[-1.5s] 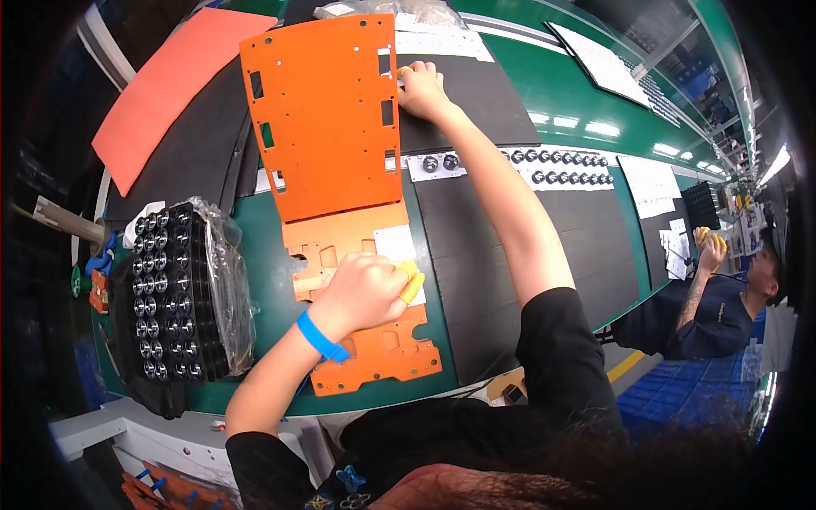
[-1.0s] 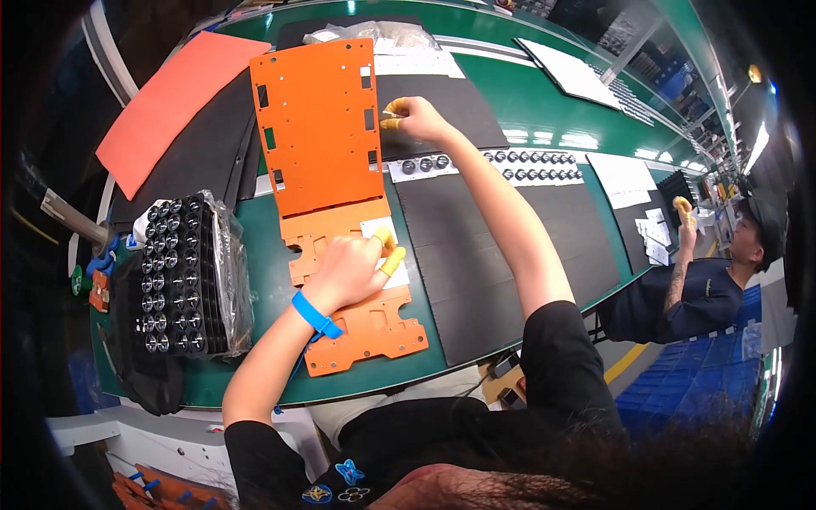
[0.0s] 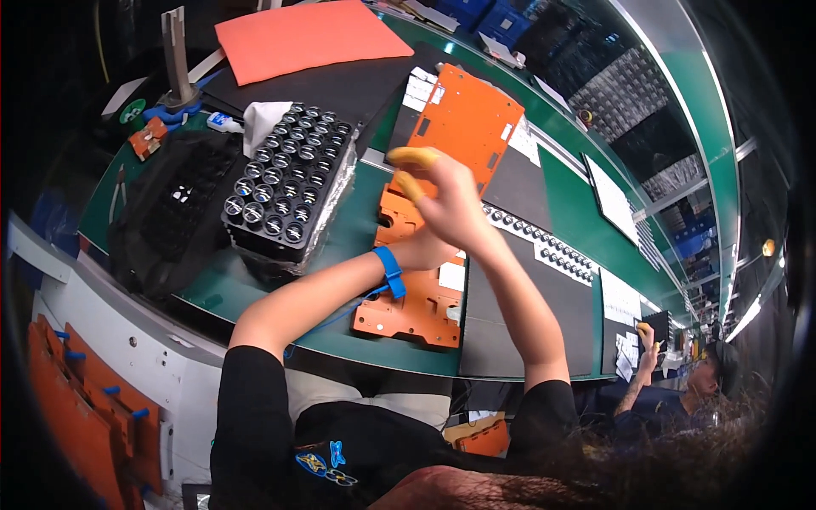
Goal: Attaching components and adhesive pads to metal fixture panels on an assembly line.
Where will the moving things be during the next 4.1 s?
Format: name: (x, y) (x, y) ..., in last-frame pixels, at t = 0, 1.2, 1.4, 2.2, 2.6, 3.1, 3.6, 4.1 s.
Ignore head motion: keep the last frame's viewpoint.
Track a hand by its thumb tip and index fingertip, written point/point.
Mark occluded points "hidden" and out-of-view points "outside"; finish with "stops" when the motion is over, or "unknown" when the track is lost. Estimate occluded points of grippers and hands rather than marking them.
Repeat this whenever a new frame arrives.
white square LED board: hidden (463, 212) (466, 213) (477, 222) (472, 227) (480, 242) (453, 308) (448, 306)
round black lens: hidden (478, 207) (477, 217) (468, 229) (460, 231) hidden hidden hidden
left hand: (474, 236)/(478, 225) (461, 216)/(465, 218) (458, 222)/(464, 213) (456, 246)/(466, 218) (457, 241)/(466, 220) (443, 251)/(472, 235) (432, 232)/(460, 222) (435, 234)/(462, 222)
right hand: (399, 178)/(393, 154) (477, 213)/(479, 195) (473, 229)/(484, 211) (469, 236)/(473, 225) (471, 236)/(463, 228) (468, 242)/(465, 249) (448, 311)/(448, 314) (444, 312)/(448, 317)

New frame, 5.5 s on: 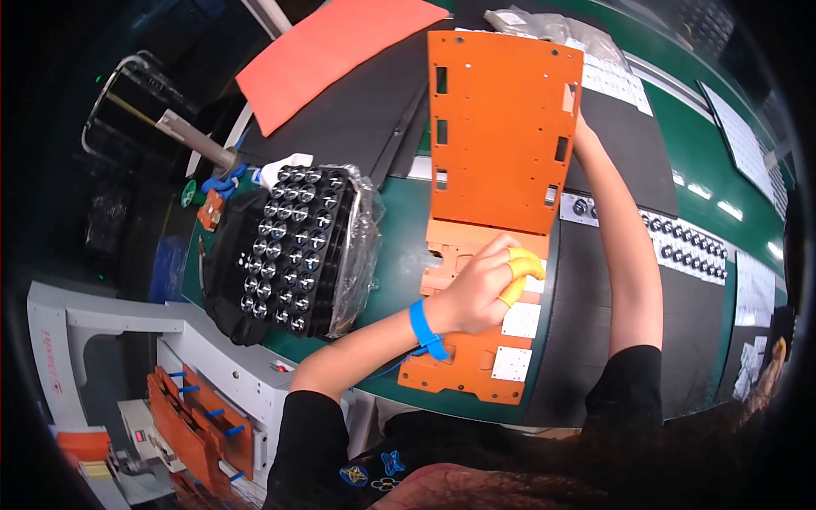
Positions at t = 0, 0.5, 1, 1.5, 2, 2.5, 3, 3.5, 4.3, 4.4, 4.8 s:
white square LED board: hidden hidden (561, 252) (531, 284) (539, 260) (546, 234) (556, 257) (561, 270) (554, 276) (553, 279) (558, 316)
round black lens: hidden hidden hidden (335, 196) (338, 203) (565, 245) (555, 270) (555, 278) (544, 277) (541, 279) (539, 303)
left hand: (516, 282)/(535, 277) (531, 271)/(548, 272) (549, 257)/(544, 227) (538, 256)/(551, 241) (559, 275)/(554, 252) (533, 244)/(541, 215) (535, 271)/(555, 243) (535, 283)/(558, 254) (537, 293)/(550, 265) (536, 291)/(545, 258) (538, 323)/(548, 294)
right hand: (528, 102)/(531, 89) (567, 138)/(572, 129) (564, 232)/(568, 222) (341, 215)/(327, 183) (344, 221)/(336, 197) (559, 261)/(572, 237) (549, 286)/(563, 263) (549, 289)/(565, 279) (552, 289)/(560, 266) (548, 288)/(558, 261) (546, 290)/(543, 273)

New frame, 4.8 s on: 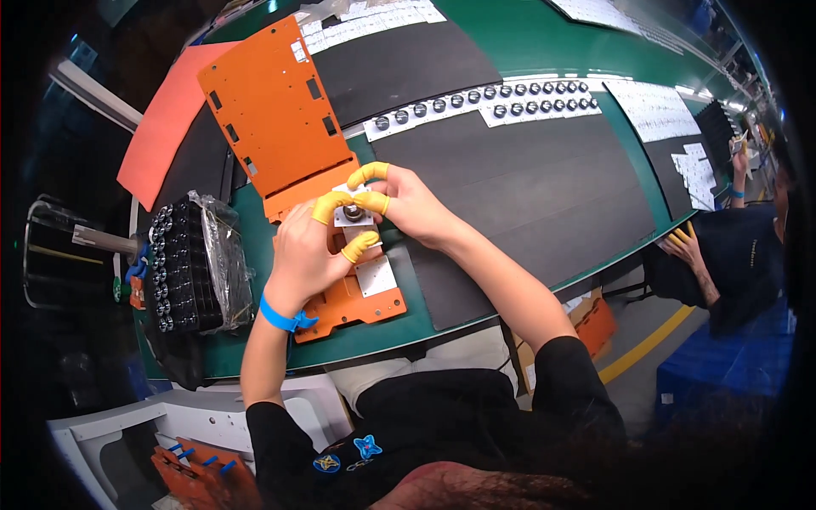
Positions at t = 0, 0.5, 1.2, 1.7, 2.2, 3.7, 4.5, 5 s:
white square LED board: (353, 205) (305, 261) (299, 296) (297, 300) stops
round black lens: (353, 210) (294, 262) hidden hidden hidden hidden hidden hidden
round black lens: hidden hidden hidden hidden hidden (184, 210) (344, 133) (347, 174)
left hand: (365, 228)/(351, 199) (305, 267)/(286, 258) (297, 291)/(299, 304) (293, 290)/(271, 276) (323, 197)/(313, 193) (343, 188)/(340, 189) (352, 180)/(336, 161) (350, 184)/(338, 170)
right hand: (350, 197)/(348, 187) (342, 197)/(348, 214) (348, 198)/(355, 215) (352, 186)/(363, 208) (362, 177)/(368, 197) (185, 219)/(176, 205) (340, 140)/(339, 118) (369, 104)/(365, 89)

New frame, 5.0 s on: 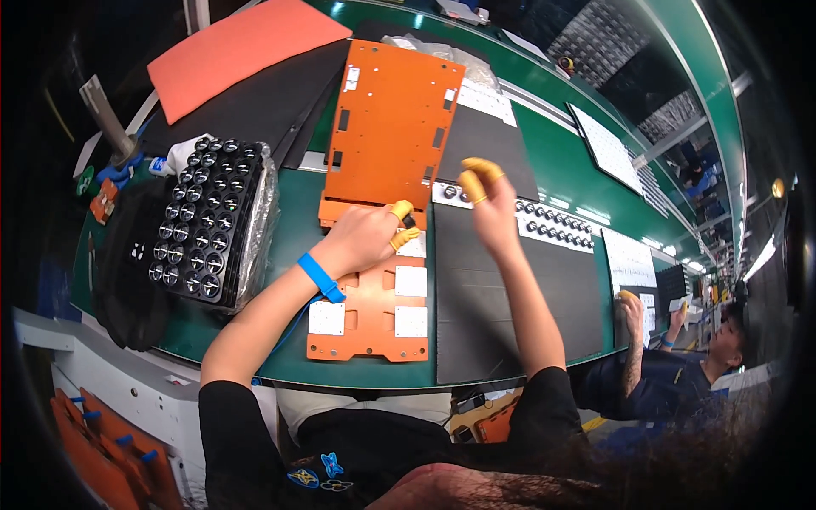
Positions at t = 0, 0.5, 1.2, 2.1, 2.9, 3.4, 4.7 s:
white square LED board: hidden hidden hidden (475, 207) (423, 223) (418, 221) (418, 228)
round black lens: (409, 222) hidden hidden (434, 238) (411, 233) (413, 239) (422, 236)
left hand: (409, 232)/(401, 213) (415, 228)/(404, 219) (412, 230)/(412, 227) (425, 251)/(441, 228) (414, 249)/(426, 225) (411, 251)/(425, 229) (404, 242)/(409, 229)

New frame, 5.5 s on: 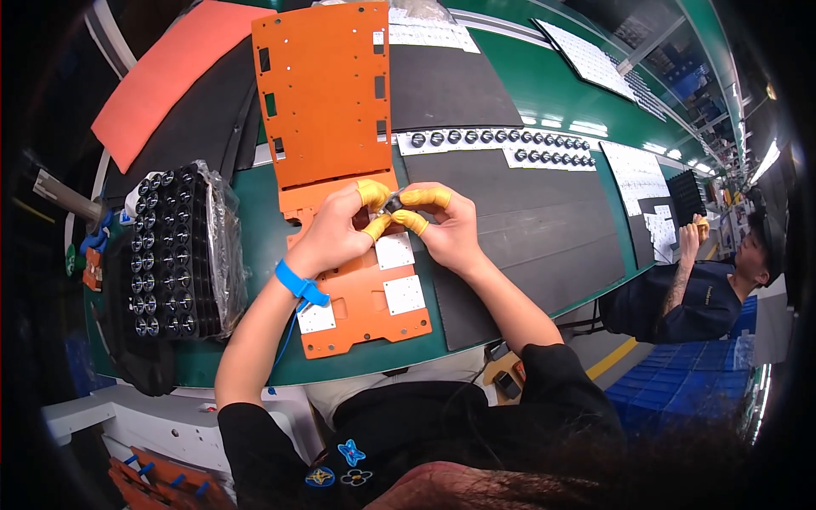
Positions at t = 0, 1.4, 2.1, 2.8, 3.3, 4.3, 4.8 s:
white square LED board: (385, 204) (402, 196) (386, 208) (282, 212) (287, 213) (293, 216) hidden
left hand: (386, 220)/(386, 208) (396, 211)/(397, 190) (387, 209)/(390, 209) (278, 210)/(267, 216) (283, 213)/(279, 224) (278, 211)/(261, 214) (324, 192)/(312, 198)
right hand: (399, 215)/(402, 199) (401, 216)/(404, 190) (396, 219)/(403, 200) (390, 202)/(397, 174) (388, 204)/(390, 177) (390, 206)/(389, 183) (395, 201)/(395, 184)

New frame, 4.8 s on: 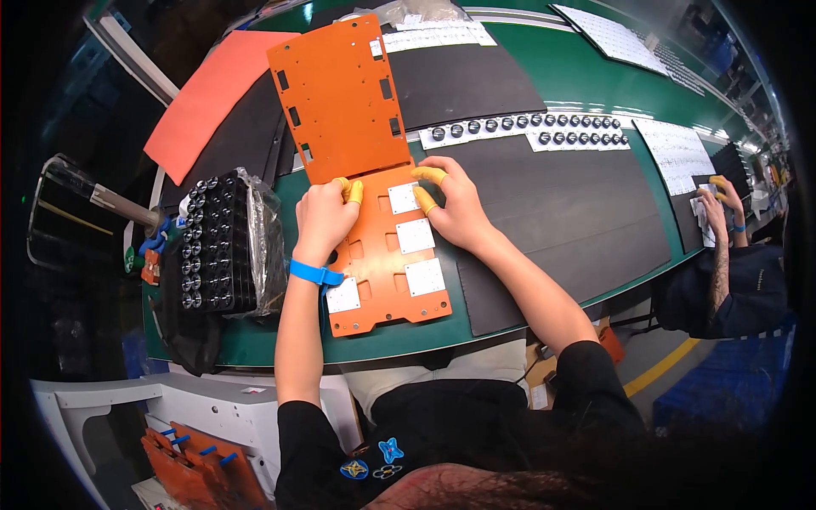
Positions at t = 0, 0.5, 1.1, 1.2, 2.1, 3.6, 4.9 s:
white square LED board: hidden hidden hidden hidden hidden (369, 159) (342, 169)
round black lens: hidden hidden hidden hidden hidden (232, 165) (350, 179)
left hand: (355, 188)/(346, 195) (355, 198)/(348, 208) (373, 198)/(371, 209) (377, 197)/(377, 205) (374, 197)/(371, 209) (367, 180)/(361, 172) (344, 195)/(337, 167)
right hand: (420, 192)/(417, 174) (438, 181)/(434, 166) (440, 76)/(439, 69) (436, 69)/(436, 62) (429, 84)/(427, 75) (232, 177)/(225, 154) (357, 186)/(352, 167)

